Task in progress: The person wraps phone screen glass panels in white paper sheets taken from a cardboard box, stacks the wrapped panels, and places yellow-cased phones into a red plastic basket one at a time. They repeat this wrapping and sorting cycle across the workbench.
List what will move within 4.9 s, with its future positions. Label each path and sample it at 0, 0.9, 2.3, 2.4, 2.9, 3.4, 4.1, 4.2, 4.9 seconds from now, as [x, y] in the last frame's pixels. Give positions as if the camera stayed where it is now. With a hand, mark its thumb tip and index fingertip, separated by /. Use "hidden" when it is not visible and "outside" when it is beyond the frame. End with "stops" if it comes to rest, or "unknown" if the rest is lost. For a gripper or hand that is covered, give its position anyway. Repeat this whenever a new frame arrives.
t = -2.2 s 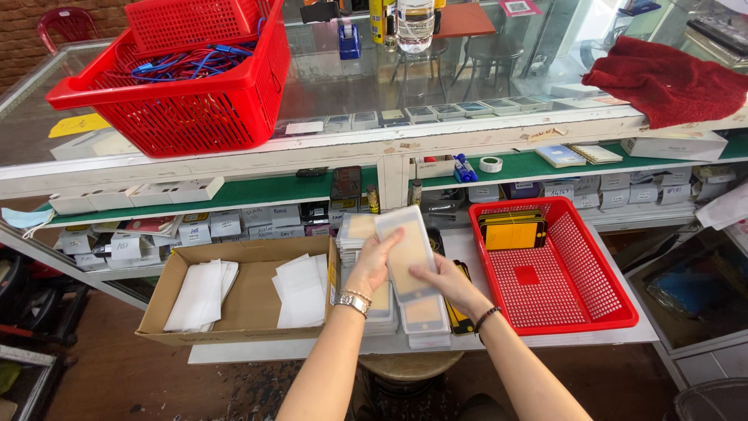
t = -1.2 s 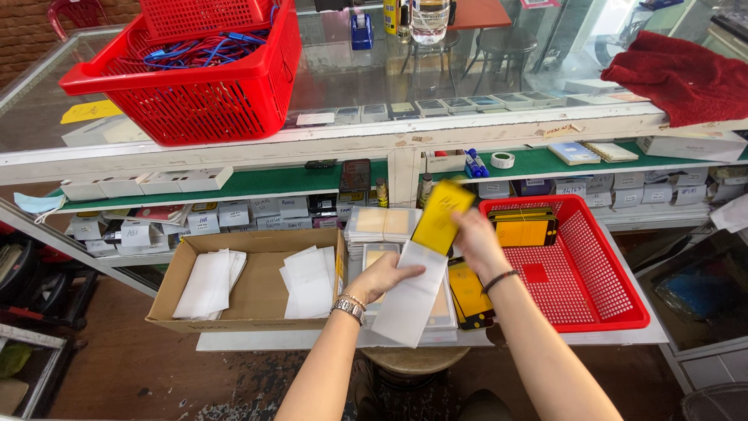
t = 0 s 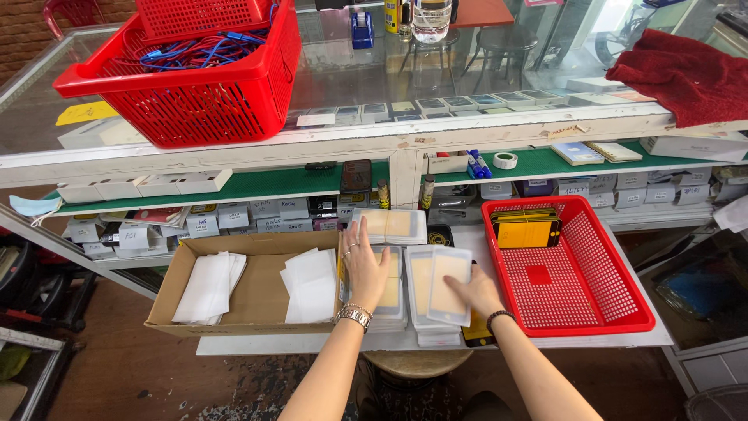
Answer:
yellow and black screen panel: [449, 287] [413, 268] [477, 298] [477, 298] [477, 298] [477, 298] hidden hidden hidden
white paper sleeve: [449, 287] [410, 274] [309, 288] [309, 288] [309, 288] [309, 288] hidden hidden hidden
yellow and black screen panel: hidden hidden [432, 286] [434, 284] [416, 252] [417, 265] [471, 296] [472, 297] [472, 304]
white paper sleeve: hidden hidden [432, 286] [434, 284] [416, 252] [414, 274] [309, 269] [308, 284] [312, 285]
left hand: [389, 250]/[360, 218] [418, 254]/[421, 253] [342, 259]/[302, 227] [363, 251]/[326, 220] [407, 226]/[413, 225] [418, 259]/[418, 259] [305, 252]/[296, 243] [302, 266]/[295, 257] [383, 246]/[350, 215]
right hand: [443, 277]/[466, 266] [432, 241]/[430, 240] [440, 281]/[461, 270] [436, 283]/[459, 272] [424, 268]/[422, 260] [432, 229]/[426, 228] [465, 278]/[472, 247] [460, 283]/[471, 249] [430, 281]/[451, 255]

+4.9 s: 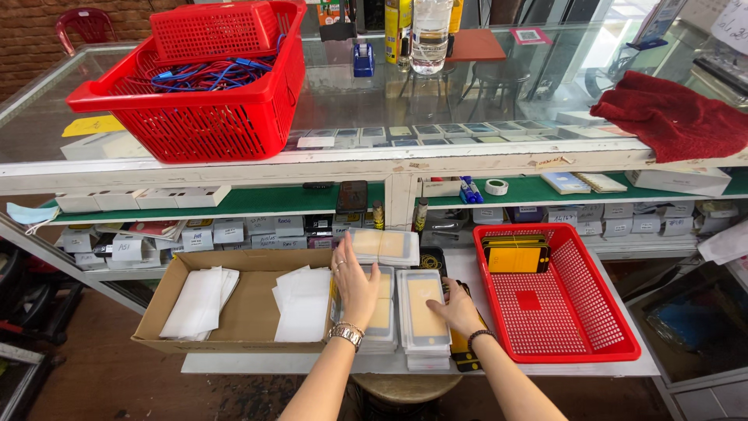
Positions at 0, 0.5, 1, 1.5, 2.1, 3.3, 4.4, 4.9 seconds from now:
yellow and black screen panel: [425, 306] [425, 280] [407, 279] [477, 300] [463, 323] [462, 330] hidden hidden
white paper sleeve: [425, 306] [425, 281] [404, 287] [330, 287] [306, 304] [302, 304] hidden hidden
yellow and black screen panel: hidden hidden hidden [425, 307] [425, 307] [410, 306] [461, 321] [467, 327]
white paper sleeve: hidden hidden hidden [425, 307] [425, 307] [406, 312] [304, 306] [302, 304]
yellow and black screen panel: hidden hidden hidden hidden hidden hidden [421, 311] [446, 290]
white paper sleeve: hidden hidden hidden hidden hidden hidden [421, 311] [446, 290]
left hand: [375, 267]/[344, 235] [400, 262]/[385, 254] [405, 273]/[409, 274] [330, 269]/[330, 266] [321, 286]/[284, 263] [418, 287]/[419, 288] [321, 286]/[274, 262] [400, 276]/[371, 251]
right hand: [421, 304]/[443, 278] [433, 276]/[439, 260] [423, 276]/[421, 271] [470, 262]/[470, 252] [449, 298]/[457, 281] [431, 259]/[424, 258] [450, 301]/[454, 283] [446, 293]/[457, 286]

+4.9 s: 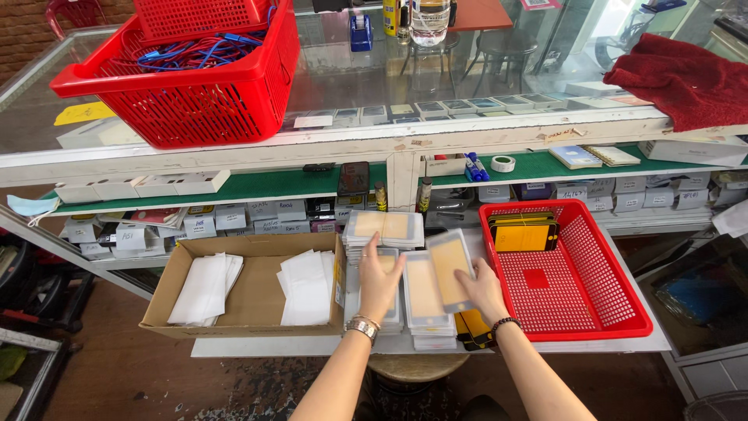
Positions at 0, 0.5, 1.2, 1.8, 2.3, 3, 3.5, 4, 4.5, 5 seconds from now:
yellow and black screen panel: [452, 270] [401, 251] [473, 299] [475, 303] [475, 303] [475, 303] [475, 303] [475, 303] hidden hidden
white paper sleeve: [452, 270] [403, 258] [315, 273] [307, 289] [307, 289] [307, 289] [307, 289] [307, 289] hidden hidden
yellow and black screen panel: hidden hidden [426, 290] [425, 290] [422, 272] [407, 266] [427, 270] [470, 242] [465, 300] [472, 301]
white paper sleeve: hidden hidden [426, 290] [425, 290] [422, 271] [409, 270] [425, 299] [396, 298] [305, 283] [306, 288]
left hand: [405, 257]/[375, 233] [402, 252]/[407, 254] [312, 259]/[308, 250] [341, 253]/[300, 225] [411, 255]/[400, 249] [410, 251]/[414, 255] [428, 280]/[421, 282] [398, 281]/[393, 280] [299, 271]/[283, 260] [331, 260]/[288, 235]
right hand: [452, 273]/[463, 266] [421, 268]/[416, 262] [466, 271]/[468, 249] [427, 289]/[454, 270] [432, 274]/[433, 268] [426, 272]/[421, 272] [446, 234]/[440, 237] [486, 224]/[486, 219] [467, 291]/[467, 265] [434, 291]/[457, 273]

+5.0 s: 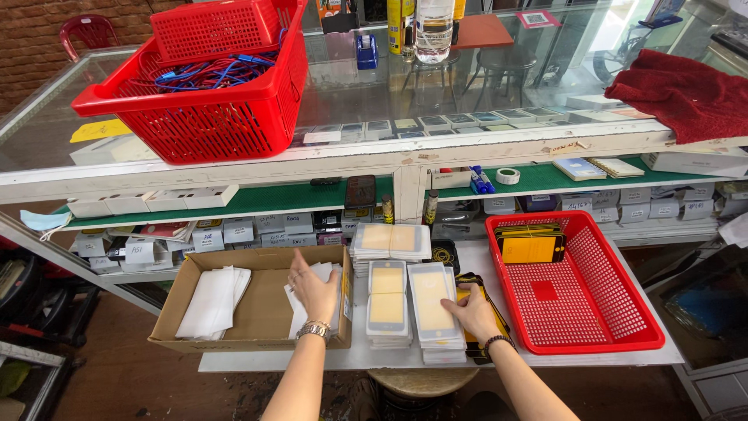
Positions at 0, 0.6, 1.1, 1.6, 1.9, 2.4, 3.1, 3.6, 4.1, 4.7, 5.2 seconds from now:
stack of yellow and black screen panels: [484, 318] [484, 318] [484, 318] [484, 318] [484, 318] [484, 318] [481, 311] [481, 309] [477, 277] [461, 277] [463, 275]
yellow and black screen panel: [434, 301] [434, 297] [421, 288] [420, 298] [441, 251] [475, 312] hidden hidden hidden hidden hidden
white paper sleeve: [434, 301] [434, 297] [422, 288] [418, 307] [417, 318] [312, 287] [314, 301] stops
left hand: [337, 272]/[294, 248] [391, 279]/[384, 268] [413, 265]/[419, 266] [425, 288]/[425, 290] [428, 297]/[427, 298] [307, 278]/[293, 264] [448, 322]/[443, 289] [449, 329]/[442, 295] [438, 270]/[438, 264] [428, 277]/[423, 247] [447, 281]/[416, 254]
right hand: [440, 303]/[463, 285] [439, 306]/[460, 290] [434, 305]/[428, 297] [444, 267]/[437, 266] [457, 242]/[454, 236] [481, 310]/[488, 273] [454, 316]/[490, 298] [463, 309]/[477, 301] [458, 272]/[466, 261] [458, 254]/[450, 239] [462, 271]/[445, 255]

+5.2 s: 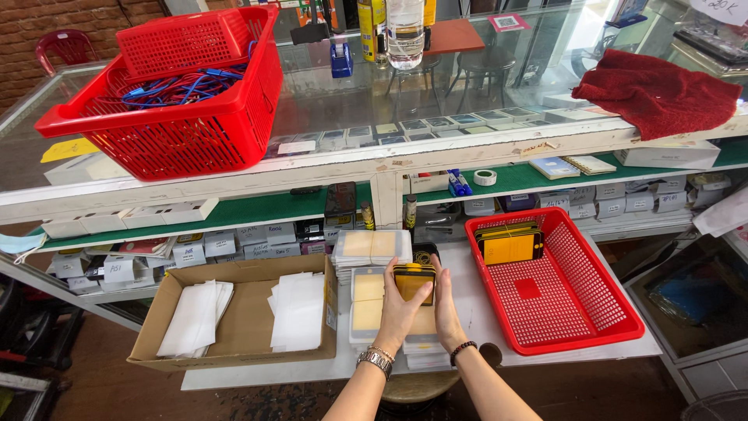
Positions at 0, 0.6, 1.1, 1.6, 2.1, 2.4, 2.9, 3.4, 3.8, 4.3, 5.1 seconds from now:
stack of yellow and black screen panels: [415, 284] [415, 282] [422, 277] [401, 271] [381, 280] [381, 290] [386, 285] [386, 282] [404, 303] [410, 290] [402, 291]
thin rubber band: hidden hidden hidden hidden hidden hidden [436, 249] [424, 266] [418, 269] [425, 281] hidden
left hand: [430, 284]/[399, 259] [444, 276]/[402, 270] [457, 288]/[412, 274] [415, 289]/[403, 262] [381, 272]/[393, 263] [383, 284]/[396, 272] [386, 274]/[406, 271] [384, 271]/[410, 266] [411, 298]/[422, 296] [416, 286]/[429, 286] [394, 270]/[379, 272]
right hand: [445, 273]/[429, 258] [413, 309]/[427, 288] [400, 317]/[422, 288] [388, 316]/[413, 268] [431, 261]/[431, 254] [428, 262]/[428, 259] [433, 243]/[437, 243] [441, 254]/[432, 261] [432, 232]/[415, 248] [437, 272]/[428, 272] [408, 296]/[408, 282]

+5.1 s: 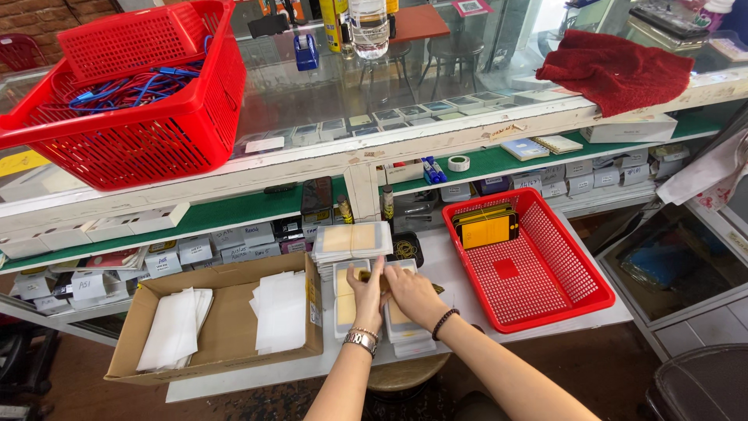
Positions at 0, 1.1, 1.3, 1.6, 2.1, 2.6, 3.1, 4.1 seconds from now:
red plastic basket with yellow panels: [524, 260] [524, 260] [522, 266] [511, 275] [510, 278] [510, 279] [513, 270] [516, 262]
stack of yellow and black screen panels: [387, 282] [459, 239] [495, 238] [483, 241] [481, 245] stops
left hand: [377, 261]/[363, 265] [447, 231]/[424, 233] [472, 261]/[439, 246] [456, 283]/[448, 267] [451, 292]/[430, 255] [452, 292]/[429, 258] [444, 266]/[419, 248] [395, 282]/[371, 257]
right hand: [392, 286]/[392, 272] [463, 255]/[464, 239] [500, 249]/[501, 235] [485, 258]/[472, 246] [498, 223]/[508, 217] [518, 215]/[505, 221] [476, 206]/[465, 207] [411, 283]/[410, 270]

